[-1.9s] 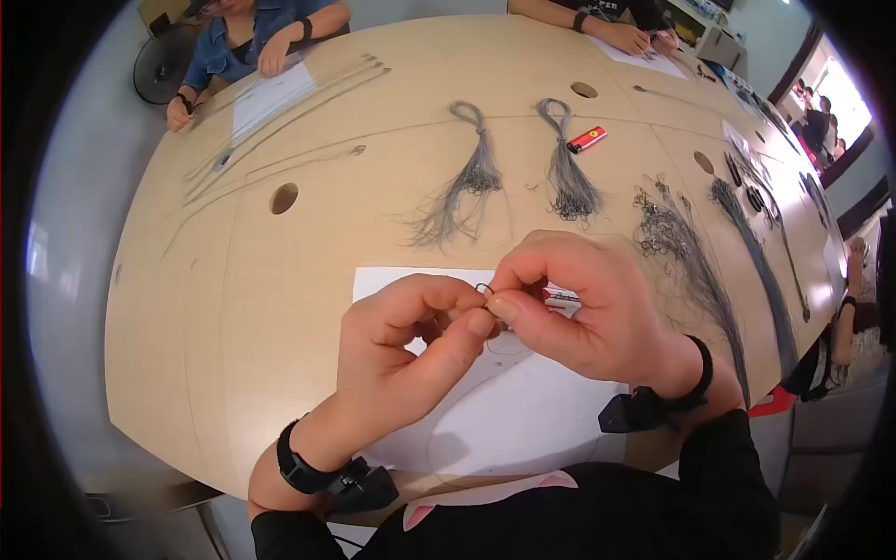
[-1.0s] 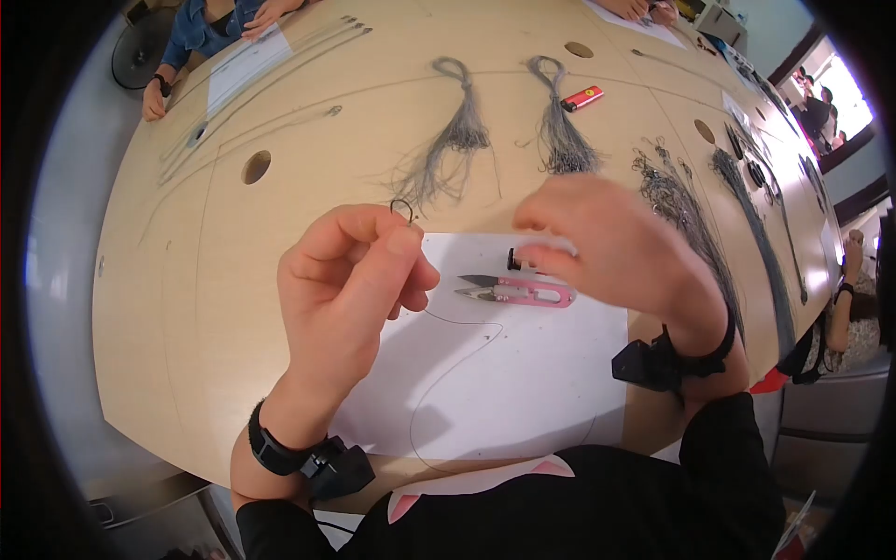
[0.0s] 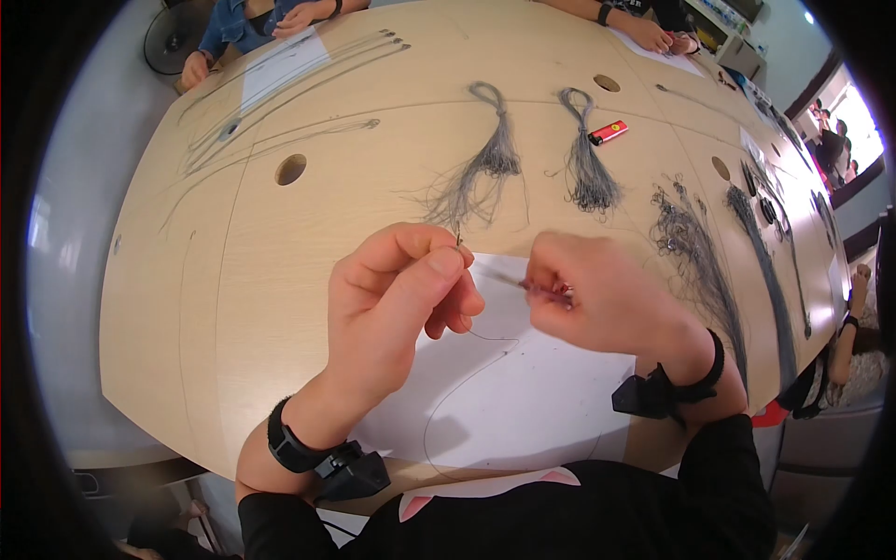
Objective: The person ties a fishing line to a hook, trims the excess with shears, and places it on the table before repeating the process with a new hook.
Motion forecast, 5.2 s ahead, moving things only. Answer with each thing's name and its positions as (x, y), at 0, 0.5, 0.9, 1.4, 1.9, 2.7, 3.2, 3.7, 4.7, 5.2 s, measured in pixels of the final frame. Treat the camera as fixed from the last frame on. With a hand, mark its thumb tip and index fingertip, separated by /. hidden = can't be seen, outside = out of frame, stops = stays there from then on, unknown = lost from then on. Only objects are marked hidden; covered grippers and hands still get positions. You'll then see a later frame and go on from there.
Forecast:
fishing hook with thin line: (458, 237) (474, 245) (502, 268) (497, 265) (498, 270) (489, 268) (486, 270) (506, 281) (489, 265) (506, 280)
pink thread snips: (535, 287) (535, 274) (546, 280) (552, 277) (566, 273) (565, 269) (603, 253) (599, 264) (585, 269) (554, 276)
left hand: (439, 249)/(451, 259) (457, 267)/(473, 264) (482, 290)/(499, 271) (484, 287)/(487, 277) (484, 290)/(493, 274) (480, 285)/(487, 266) (487, 296)/(491, 284) (503, 311)/(505, 298) (480, 297)/(486, 280) (496, 309)/(499, 294)
right hand: (546, 297)/(549, 286) (511, 320)/(538, 244) (508, 322)/(536, 251) (509, 322)/(531, 254) (514, 324)/(535, 252) (513, 322)/(531, 255) (535, 323)/(545, 247) (536, 301)/(542, 249) (531, 304)/(541, 249) (525, 303)/(528, 272)

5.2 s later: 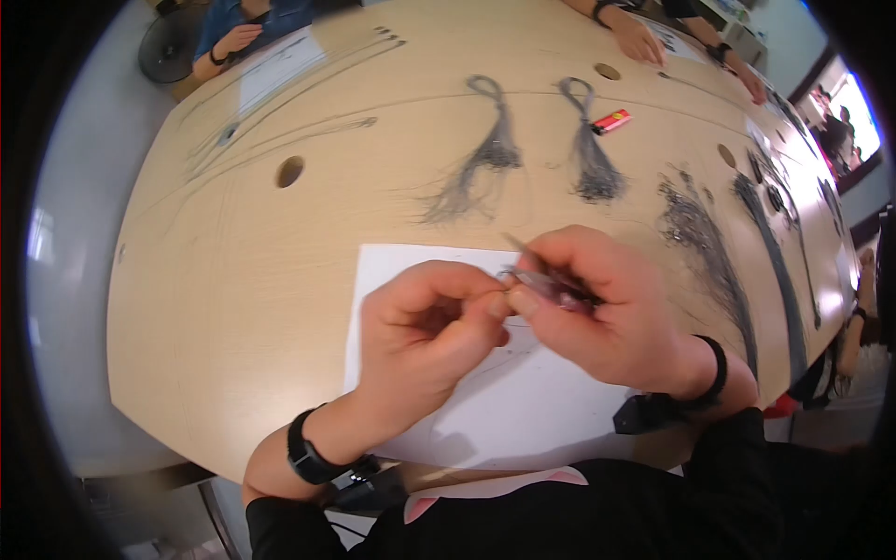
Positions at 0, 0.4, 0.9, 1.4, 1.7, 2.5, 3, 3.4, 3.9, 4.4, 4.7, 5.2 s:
fishing hook with thin line: (505, 280) (277, 171) (218, 89) (448, 225) (522, 262) (492, 272) (499, 271) (500, 270) (492, 265) (484, 265) (485, 271) (512, 277)
pink thread snips: (549, 283) (567, 220) (553, 218) (588, 251) (588, 280) (548, 298) (544, 295) (545, 285) (544, 281) (538, 280) (551, 275) (569, 275)
left hand: (496, 310)/(498, 295) (283, 181)/(292, 194) (221, 89)/(224, 102) (414, 228)/(423, 236) (510, 291)/(513, 283) (479, 297)/(486, 277) (482, 298)/(494, 283) (483, 296)/(497, 275) (485, 295)/(493, 273) (479, 294)/(481, 277) (485, 296)/(483, 281) (510, 311)/(512, 296)
right hand: (526, 304)/(528, 271) (536, 248)/(533, 231) (534, 241)/(531, 233) (543, 281)/(546, 238) (544, 308)/(548, 264) (508, 340)/(539, 264) (516, 333)/(543, 261) (519, 329)/(543, 253) (514, 329)/(536, 256) (512, 320)/(528, 256) (529, 319)/(550, 257) (542, 293)/(543, 253)

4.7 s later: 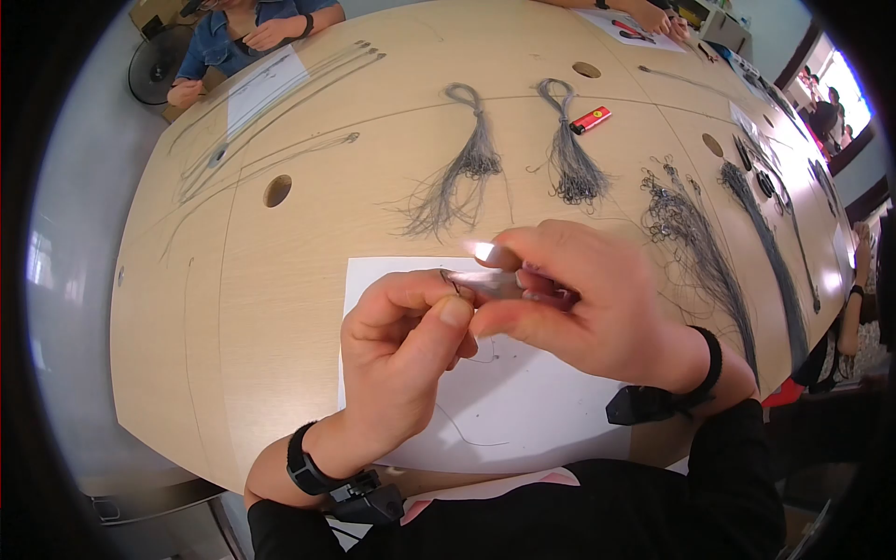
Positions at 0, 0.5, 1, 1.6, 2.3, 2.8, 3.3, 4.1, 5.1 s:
fishing hook with thin line: (451, 281) (480, 285) (473, 295) (435, 286) (450, 288) (457, 291) (455, 295) (453, 301) (448, 295)
pink thread snips: (515, 281) (535, 280) (535, 290) (488, 274) (508, 306) (505, 307) (505, 309) (506, 311) (523, 287)
left hand: (452, 305)/(450, 291) (481, 318)/(482, 304) (470, 317)/(472, 303) (436, 310)/(442, 290) (442, 316)/(460, 291) (453, 320)/(464, 295) (454, 322)/(463, 301) (456, 320)/(464, 299) (452, 317)/(457, 299)
right hand: (496, 325)/(513, 264) (509, 300)/(507, 260) (509, 308)/(502, 262) (500, 315)/(495, 289) (487, 353)/(500, 283) (493, 350)/(505, 287) (490, 349)/(501, 286) (496, 348)/(508, 286) (499, 333)/(515, 268)

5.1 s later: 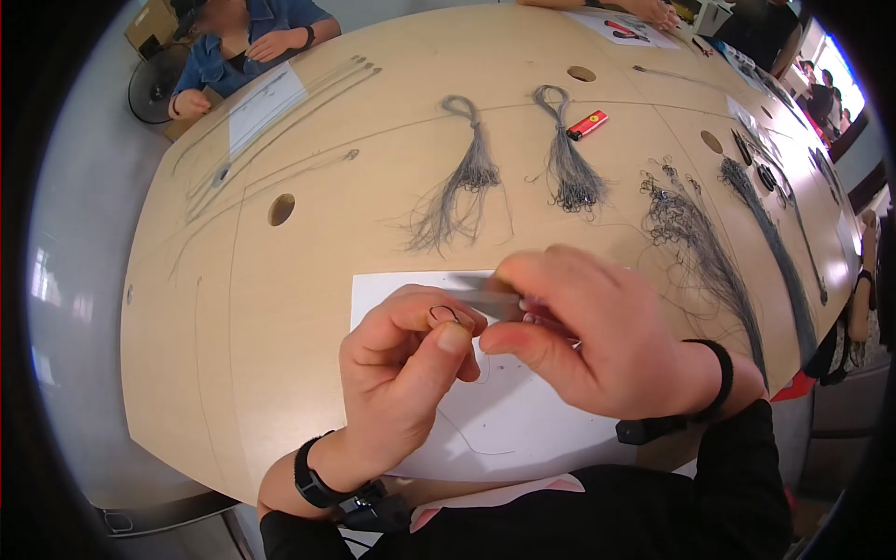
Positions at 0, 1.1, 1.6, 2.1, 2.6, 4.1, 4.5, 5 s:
fishing hook with thin line: (444, 314) (476, 320) (480, 326) (484, 320) (492, 311) (485, 312) (487, 315) (462, 308)
pink thread snips: (515, 304) (533, 289) (526, 292) (525, 281) (525, 271) (522, 266) (526, 266) (504, 254)
left hand: (448, 335)/(452, 317) (477, 346)/(481, 338) (483, 347)/(487, 340) (487, 341)/(494, 324) (492, 340)/(490, 328) (488, 339)/(490, 320) (489, 338)/(483, 327) (463, 325)/(461, 316)
right hand: (494, 349)/(506, 286) (522, 318)/(511, 271) (515, 320)/(508, 271) (510, 313)/(499, 270) (513, 307)/(500, 263) (509, 305)/(494, 259) (510, 305)/(495, 259) (494, 291)/(497, 261)

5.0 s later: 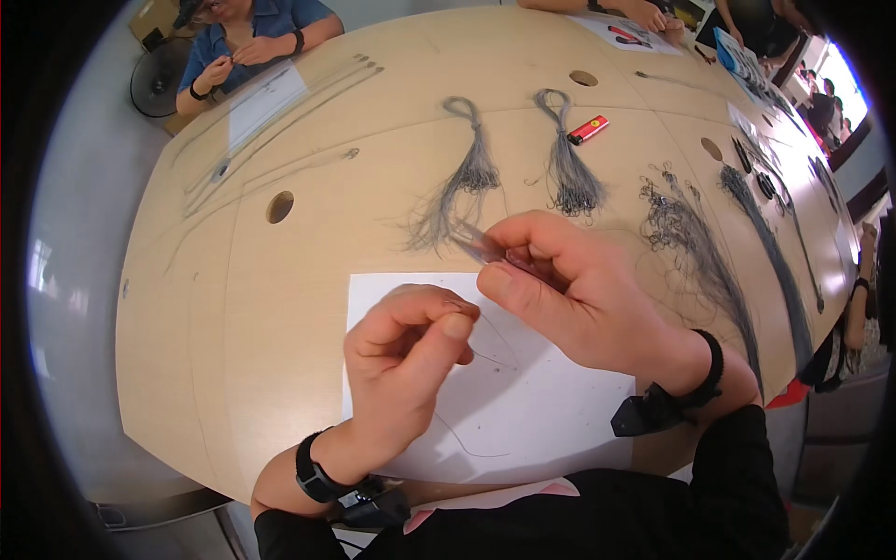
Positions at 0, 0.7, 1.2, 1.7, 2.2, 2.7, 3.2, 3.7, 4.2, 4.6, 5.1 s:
fishing hook with thin line: (461, 309) hidden (93, 403) (160, 348) (193, 284) (191, 300) hidden hidden hidden hidden hidden
pink thread snips: (504, 256) (488, 309) (487, 309) (485, 311) (486, 319) (489, 332) (503, 329) stops
fishing hook with thin line: hidden hidden hidden hidden hidden hidden hidden hidden (695, 184) (687, 181) (691, 124)
right hand: (493, 293)/(496, 263) (497, 350)/(477, 313) (499, 357)/(485, 322) (495, 355)/(491, 332) (490, 347)/(482, 316) (498, 368)/(499, 342) (556, 321)/(558, 308) (739, 201)/(738, 196) (698, 180)/(716, 195) (689, 179)/(701, 187) (697, 126)/(696, 133)

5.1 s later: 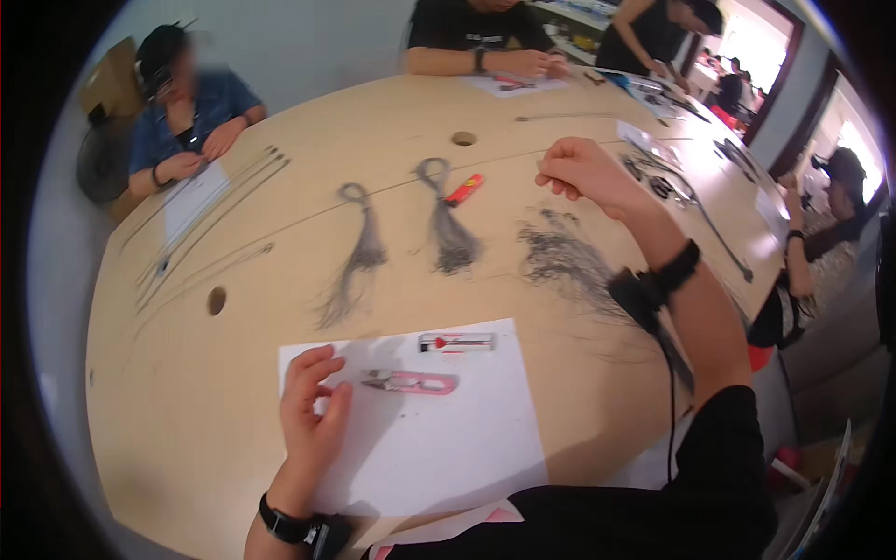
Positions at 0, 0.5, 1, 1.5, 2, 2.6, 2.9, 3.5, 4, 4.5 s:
fishing hook with thin line: (539, 165) (299, 395) (322, 367) (333, 363) (332, 365) (335, 366) (332, 363) (339, 363) stops
left hand: (342, 388)/(337, 365) (295, 415)/(291, 384) (298, 370)/(310, 362) (320, 370)/(326, 362) (310, 373)/(324, 363) (323, 372)/(332, 364) (310, 364)/(325, 356) (319, 365)/(330, 357) (319, 364)/(331, 356) (326, 367)/(336, 366)
right hand: (543, 166)/(547, 172) (317, 405)/(310, 391) (336, 363)/(335, 361) (345, 369)/(348, 358) (354, 364)/(350, 353) (354, 367)/(352, 363) (362, 368)/(355, 355) (360, 370)/(354, 360) (361, 368)/(351, 360) (354, 374)/(356, 362)

